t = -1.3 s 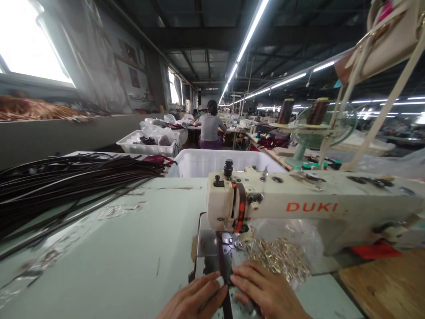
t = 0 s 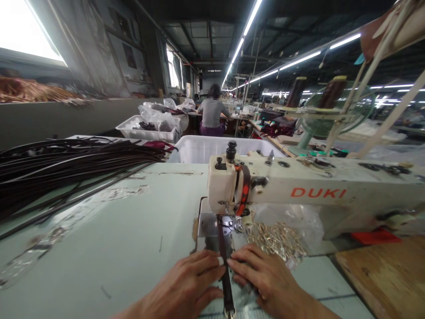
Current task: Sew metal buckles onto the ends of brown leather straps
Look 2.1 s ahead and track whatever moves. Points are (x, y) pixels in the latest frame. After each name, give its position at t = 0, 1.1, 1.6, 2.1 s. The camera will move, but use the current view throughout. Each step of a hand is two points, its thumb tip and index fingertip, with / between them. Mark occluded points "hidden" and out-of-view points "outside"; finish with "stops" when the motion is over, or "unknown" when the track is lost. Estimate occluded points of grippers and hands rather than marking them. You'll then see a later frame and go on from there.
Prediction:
brown leather strap with metal clasp: (223, 253) (223, 235) (221, 238) (220, 232)
small dark thread snips: (251, 289) (231, 261) (235, 272) (233, 266)
left hand: (223, 294)/(230, 273) (220, 242)/(222, 249) (218, 275)/(226, 261) (218, 238)/(226, 235)
right hand: (240, 277)/(227, 263) (235, 252)/(234, 246) (236, 272)/(229, 254) (245, 266)/(226, 244)

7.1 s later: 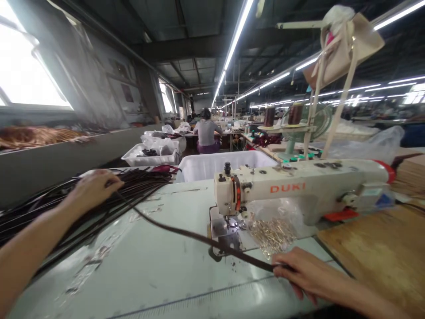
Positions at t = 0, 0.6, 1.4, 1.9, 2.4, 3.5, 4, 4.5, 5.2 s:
long brown leather strap: (166, 228) (106, 247) (104, 267) (89, 283) (85, 282) (85, 290) (78, 291) (84, 289) (91, 280)
metal swivel clasp buckle: hidden hidden hidden hidden (253, 236) (230, 257) (228, 283) (232, 282) (236, 290)
small dark thread snips: hidden hidden (258, 212) (261, 211) (255, 231) (246, 277) (253, 271) (252, 288) (252, 298)
right hand: (272, 269)/(280, 283) (243, 253)/(250, 266) (259, 218)/(258, 215) (265, 219)/(264, 218) (250, 232)/(250, 236) (240, 277)/(232, 259) (236, 280)/(226, 281) (232, 286)/(231, 284) (240, 296)/(240, 299)

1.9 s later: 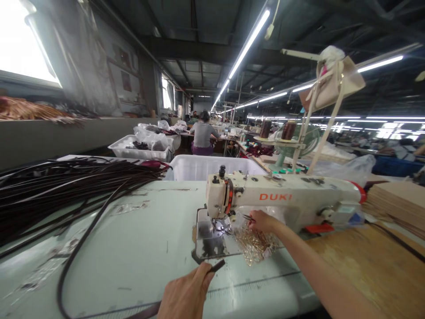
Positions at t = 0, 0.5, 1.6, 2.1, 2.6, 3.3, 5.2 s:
long brown leather strap: (63, 275) (60, 273) (59, 281) (53, 281) (58, 279) (68, 270) (123, 218)
metal swivel clasp buckle: hidden (240, 241) (216, 260) (213, 284) (216, 284) (219, 293) (216, 247)
small dark thread snips: (249, 218) (242, 236) (230, 281) (238, 274) (235, 292) (234, 302) hidden
left hand: (207, 275)/(212, 276) (207, 276)/(214, 265) (206, 284)/(213, 269) (205, 290)/(214, 284) (203, 293)/(216, 294) (200, 298)/(215, 300) (212, 234)/(214, 237)
right hand: (253, 227)/(252, 225) (238, 236)/(237, 241) (224, 280)/(218, 262) (221, 282)/(210, 284) (216, 289)/(214, 287) (222, 299)/(222, 303) (223, 239)/(219, 241)

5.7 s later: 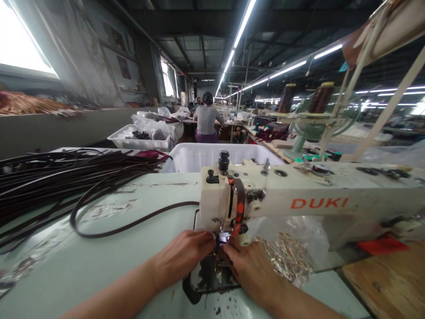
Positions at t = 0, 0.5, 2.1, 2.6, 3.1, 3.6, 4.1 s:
long brown leather strap: (74, 229) (76, 225) outside outside (4, 297) (108, 298) (109, 292)
metal swivel clasp buckle: (217, 264) (216, 252) (221, 241) (222, 241) (223, 239) hidden hidden
left hand: (211, 249)/(217, 252) (212, 246)/(220, 243) (210, 247)/(218, 246) (211, 246)/(218, 245) (208, 245)/(217, 244) (216, 274)/(217, 274) (210, 253)/(210, 255)
right hand: (231, 256)/(223, 250) (236, 252)/(227, 247) (232, 239)/(228, 240) (233, 240)/(227, 241) (232, 241)/(228, 240) (225, 245)/(231, 237) (224, 255)/(223, 235)

